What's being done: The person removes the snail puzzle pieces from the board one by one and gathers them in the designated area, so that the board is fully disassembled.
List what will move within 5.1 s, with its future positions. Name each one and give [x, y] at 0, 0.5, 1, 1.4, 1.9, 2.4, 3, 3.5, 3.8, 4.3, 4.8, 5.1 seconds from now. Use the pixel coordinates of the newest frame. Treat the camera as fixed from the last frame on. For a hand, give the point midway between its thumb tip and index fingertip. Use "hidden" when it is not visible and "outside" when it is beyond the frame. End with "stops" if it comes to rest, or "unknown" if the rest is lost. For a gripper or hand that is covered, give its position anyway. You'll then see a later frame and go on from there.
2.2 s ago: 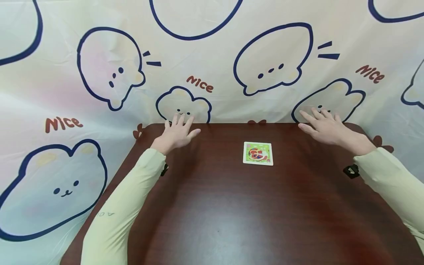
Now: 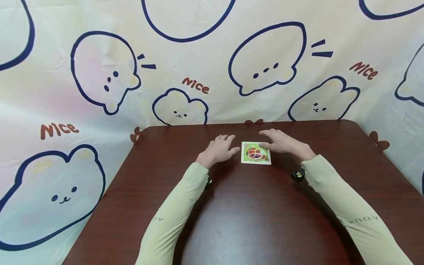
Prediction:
white snail puzzle board: [256, 152] [256, 152] [256, 154] [254, 155] [253, 158] [252, 160] stops
left hand: [233, 142] [238, 150] [238, 153] [237, 156] [236, 161] [236, 162] [237, 164] stops
right hand: [255, 139] [251, 147] [248, 151] [246, 154] [243, 155] [241, 157] [238, 158] stops

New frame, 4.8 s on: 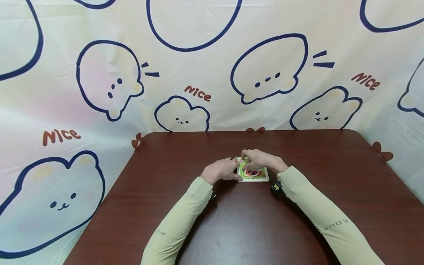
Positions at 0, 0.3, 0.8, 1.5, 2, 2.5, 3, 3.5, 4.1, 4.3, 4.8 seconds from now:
yellow-green corner puzzle piece: [244, 162] [244, 162] [244, 162] [245, 161] [245, 162] [246, 161] [244, 161] [244, 161] [242, 158] [244, 158] [257, 159]
right hand: [238, 164] [238, 165] [238, 164] [238, 163] [238, 163] [238, 164] [239, 163] [240, 162] [237, 158] [238, 158] [250, 159]

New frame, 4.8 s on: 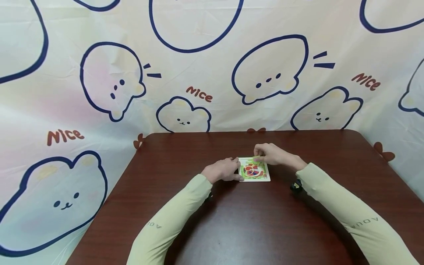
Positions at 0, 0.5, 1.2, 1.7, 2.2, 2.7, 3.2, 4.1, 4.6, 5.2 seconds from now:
yellow-green corner puzzle piece: [258, 159] [273, 161] [283, 162] [284, 162] [284, 163] [286, 164] [286, 164] [286, 164] hidden hidden
right hand: [251, 159] [267, 159] [278, 161] [280, 161] [280, 161] [273, 159] [265, 158] [251, 160] [248, 162] [247, 165]

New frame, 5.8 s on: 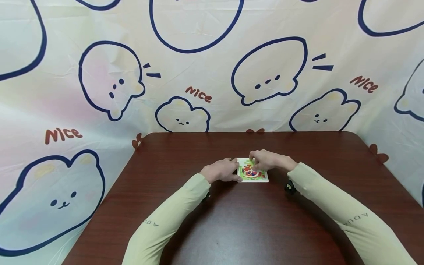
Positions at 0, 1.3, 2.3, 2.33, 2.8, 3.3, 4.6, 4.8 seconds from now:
green edge puzzle piece: [251, 163] [252, 163] [252, 162] [252, 162] [252, 161] [252, 162] [261, 157] [264, 157]
right hand: [246, 165] [246, 165] [247, 164] [247, 164] [247, 163] [247, 162] [258, 158] [261, 157]

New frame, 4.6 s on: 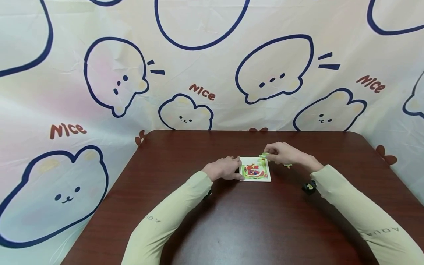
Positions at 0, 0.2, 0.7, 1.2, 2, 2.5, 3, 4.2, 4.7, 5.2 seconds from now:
green edge puzzle piece: [264, 156] [267, 156] [277, 154] [286, 157] [300, 161] [300, 162] [301, 163] [301, 163] hidden hidden
right hand: [261, 158] [265, 157] [274, 155] [283, 156] [296, 161] [295, 161] [295, 162] [270, 155] [258, 158] [257, 163]

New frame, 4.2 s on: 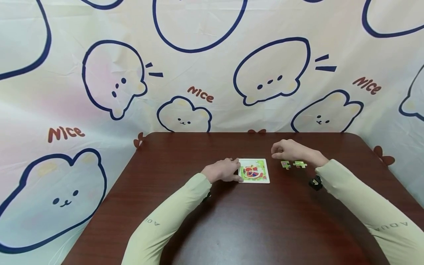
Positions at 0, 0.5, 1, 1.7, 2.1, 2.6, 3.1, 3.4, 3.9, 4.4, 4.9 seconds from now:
right hand: [268, 156] [256, 159] [256, 164] [255, 166] [255, 166] [255, 165] [255, 164] [255, 164] [253, 164] [254, 163] [256, 161]

